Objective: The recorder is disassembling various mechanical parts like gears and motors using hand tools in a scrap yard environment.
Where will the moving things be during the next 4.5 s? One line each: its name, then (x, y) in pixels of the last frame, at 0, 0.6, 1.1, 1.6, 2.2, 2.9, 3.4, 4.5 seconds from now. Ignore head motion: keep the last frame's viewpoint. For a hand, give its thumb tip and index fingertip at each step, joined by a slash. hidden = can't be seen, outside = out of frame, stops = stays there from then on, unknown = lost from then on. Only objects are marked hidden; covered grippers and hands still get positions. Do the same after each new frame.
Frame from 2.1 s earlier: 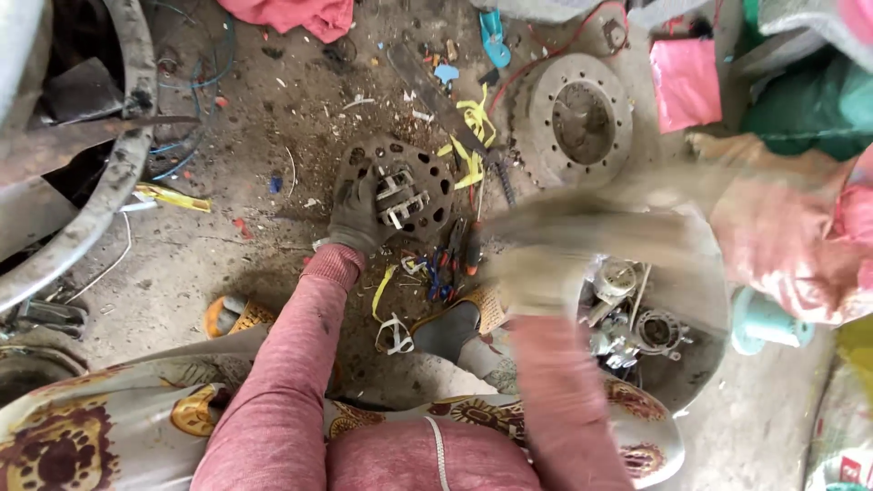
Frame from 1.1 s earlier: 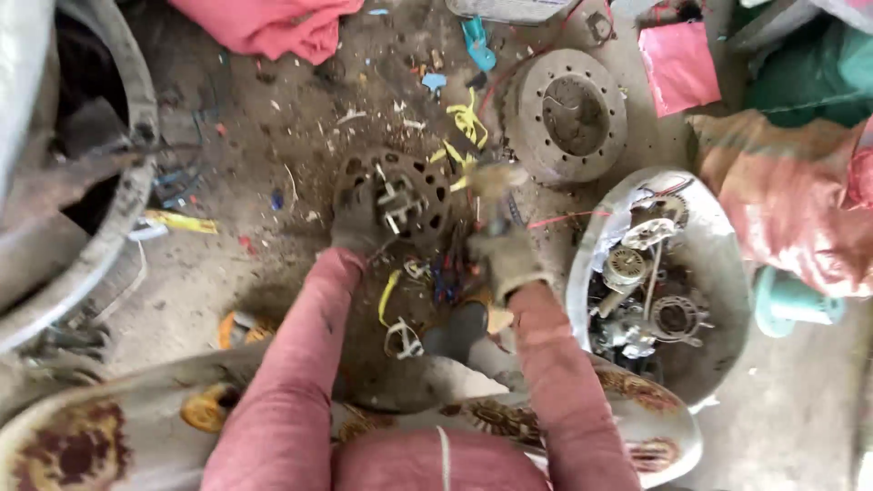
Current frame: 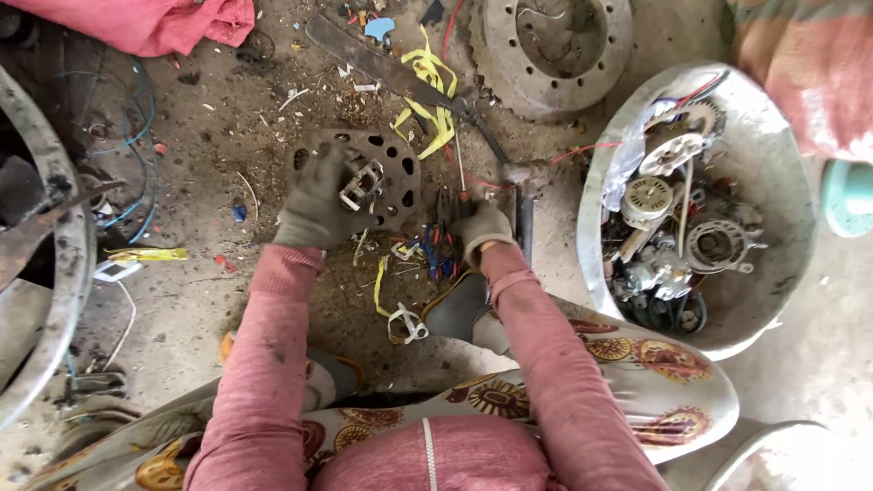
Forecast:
screwdriver with black and orange handle: (464, 194) (473, 207) (459, 214) (462, 219) (470, 219) (463, 219) stops
left hand: (378, 218)/(338, 128) (377, 224)/(356, 144) (385, 206)/(348, 132) (354, 142)/(359, 143) (356, 147)/(363, 132) (356, 150)/(356, 141) (356, 150)/(359, 138) (359, 162)/(365, 171)
right hand: (460, 224)/(469, 213) (481, 264)/(463, 241) (460, 258)/(456, 229) (476, 260)/(457, 250) (469, 247)/(457, 235) (464, 244)/(453, 238) (464, 243)/(455, 246) (452, 253)/(456, 234)

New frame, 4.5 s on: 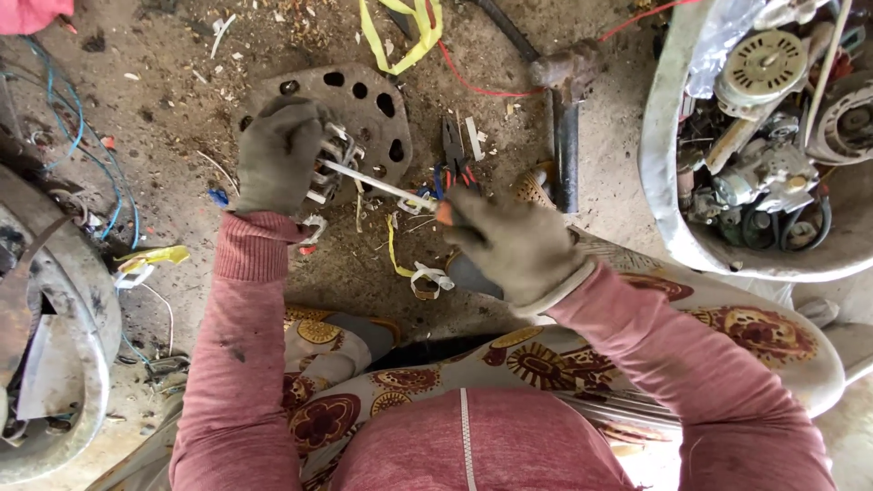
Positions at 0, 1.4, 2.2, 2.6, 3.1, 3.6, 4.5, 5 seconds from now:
small electric motor with star-shaped end cap: (330, 164) (482, 214) (502, 277) (558, 281) (627, 264) (611, 280) (579, 265) outside
screwdriver with black and orange handle: (434, 207) hidden hidden hidden hidden hidden hidden (473, 147)
left hand: (312, 122)/(323, 130) (401, 219)/(428, 160) (463, 258)/(455, 194) (461, 414)/(475, 318) outside (409, 398)/(464, 281) (536, 343)/(540, 255) (520, 237)/(529, 226)
right hand: (444, 233)/(449, 204) (668, 258)/(538, 144) (670, 375)/(540, 198) (695, 264)/(555, 233) (744, 188)/(713, 192) (824, 226)/(693, 191) outside outside

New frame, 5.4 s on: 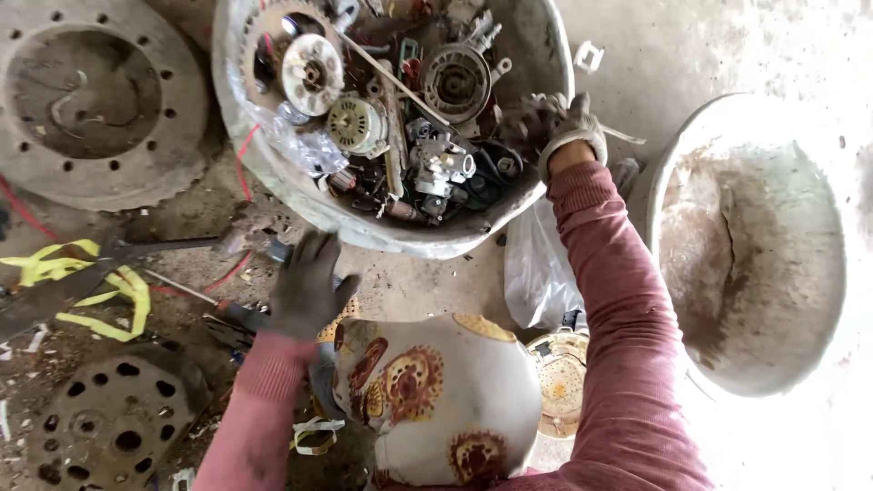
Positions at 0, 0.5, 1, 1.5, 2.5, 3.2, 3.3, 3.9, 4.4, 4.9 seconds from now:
small electric motor with star-shaped end cap: (540, 125) (528, 73) stops
rusty sprocket with aluminium hub: (300, 65) (300, 65) (300, 65) (300, 65) (300, 65) (312, 67) (320, 38) (194, 150) (43, 487) outside
silver carburetor: (441, 165) (433, 156) (414, 39) (370, 56) (372, 80) stops
round motor with vented brass-coloured cover: (355, 125) (355, 125) (355, 125) (355, 125) (313, 1) outside stops
crumpled clear plastic bag: (300, 143) (300, 143) (300, 143) (300, 143) (300, 143) (263, 123) (257, 118) (171, 222) outside outside
left hand: (356, 276)/(334, 233) (387, 252)/(366, 194) (383, 257)/(361, 203) (385, 257)/(363, 215) (383, 257)/(362, 219) (385, 257)/(369, 218) (385, 260)/(369, 219) (375, 214)/(353, 189) outside/(23, 447) outside
right hand: (571, 101)/(572, 113) (459, 177)/(422, 128) (456, 40)/(445, 37) (385, 127)/(358, 96) (325, 50)/outside (341, 44)/(340, 27) (368, 11)/(370, 11) (299, 59)/(309, 56) (74, 331)/(77, 307) outside/(33, 364)

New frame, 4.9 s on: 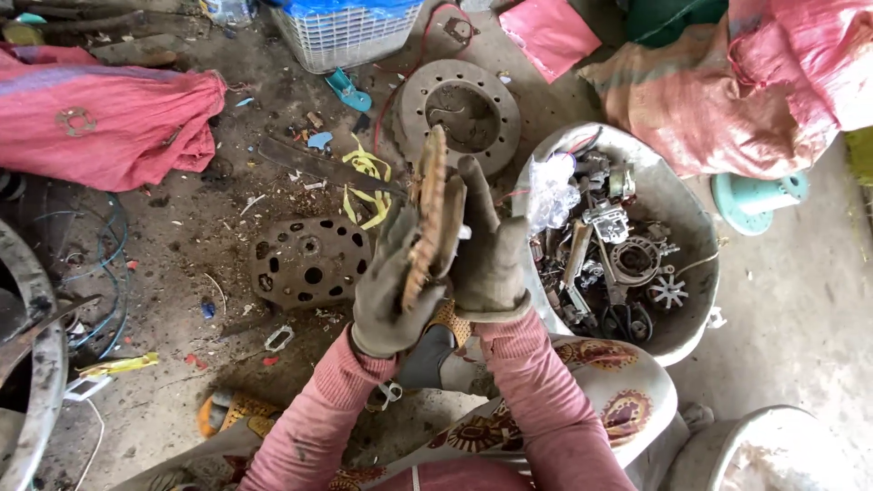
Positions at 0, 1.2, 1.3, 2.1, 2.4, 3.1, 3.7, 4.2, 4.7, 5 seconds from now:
rusty sprocket with aluminium hub: (435, 218) (512, 214) (506, 213) (467, 232) (446, 235) (465, 250) (439, 253) stops
left hand: (432, 275)/(411, 233) (458, 251)/(453, 219) (473, 257)/(470, 225) (458, 259)/(434, 226) (402, 253)/(404, 231) (456, 246)/(446, 211) (436, 238)/(433, 203) (437, 233)/(430, 204) (426, 205)/(412, 167) (414, 206)/(427, 176)
right hand: (443, 212)/(470, 165) (528, 254)/(510, 194) (521, 244)/(503, 186) (499, 268)/(488, 180) (435, 282)/(496, 176) (480, 287)/(500, 204) (478, 249)/(443, 211) (481, 229)/(448, 203) (470, 212)/(443, 196) (471, 202)/(442, 187)

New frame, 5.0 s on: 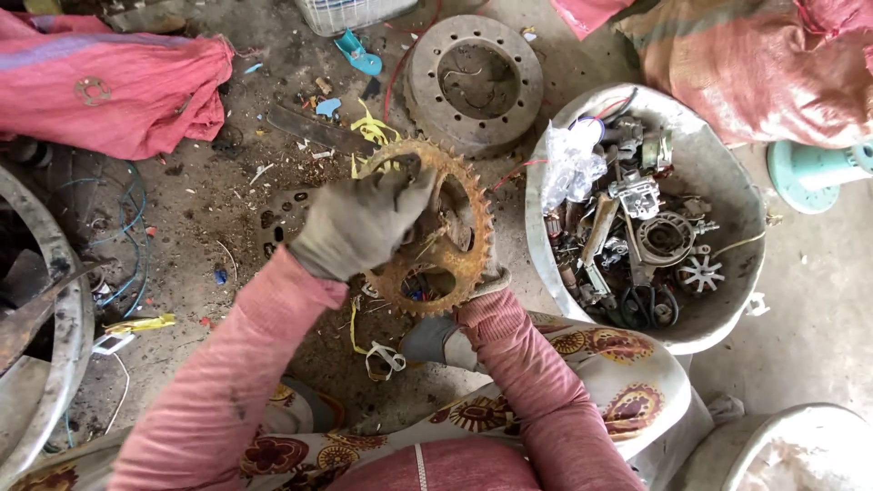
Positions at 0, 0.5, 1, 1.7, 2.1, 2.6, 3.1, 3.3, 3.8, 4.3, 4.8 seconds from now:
rusty sprocket with aluminium hub: (428, 228) (432, 245) (398, 223) (324, 202) (300, 232) (243, 295) stops
left hand: (412, 185)/(425, 154) (339, 193)/(334, 167) (373, 227)/(380, 202) (282, 199)/(299, 202) (270, 233)/(277, 236) (257, 196)/(227, 192) unknown
right hand: (475, 184)/(446, 168) (484, 214)/(459, 198) (481, 216)/(454, 202) (397, 151)/(374, 148) (345, 225)/(358, 186) (356, 199)/(363, 169) (314, 106)/(309, 99) (245, 148)/(254, 135) (162, 284)/(141, 255) outside outside

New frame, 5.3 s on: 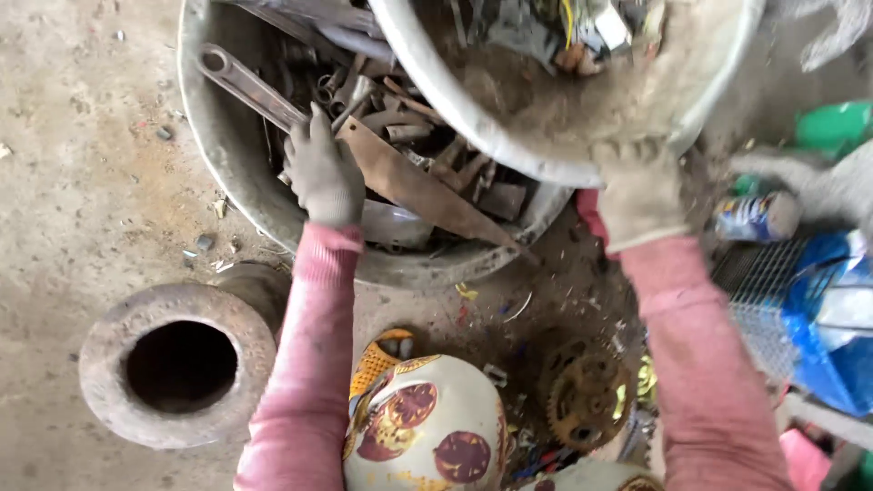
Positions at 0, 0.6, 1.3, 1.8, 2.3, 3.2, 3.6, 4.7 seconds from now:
rusty sprocket with aluminium hub: (587, 396) (587, 396) (587, 396) (587, 396) (629, 407) (629, 407) (624, 406) (618, 397)
large metal basin with small scrap pieces: (566, 48) (509, 40) (509, 40) (509, 40) hidden hidden hidden hidden
L-shaped socket wrench: (346, 112) (370, 204) outside outside (652, 445) (623, 438) (762, 470) (693, 434)
left hand: (340, 141)/(325, 115) (342, 197)/(357, 194) outside (664, 408)/(668, 399) (608, 362)/(606, 348) (608, 357)/(591, 348) (604, 357)/(593, 345) (603, 353)/(588, 343)
right hand: (611, 167)/(605, 151) (584, 242)/(598, 200) outside outside/(693, 487) (628, 466)/(626, 449) (587, 462)/(596, 445) (724, 482)/(702, 461) (628, 410)/(641, 407)

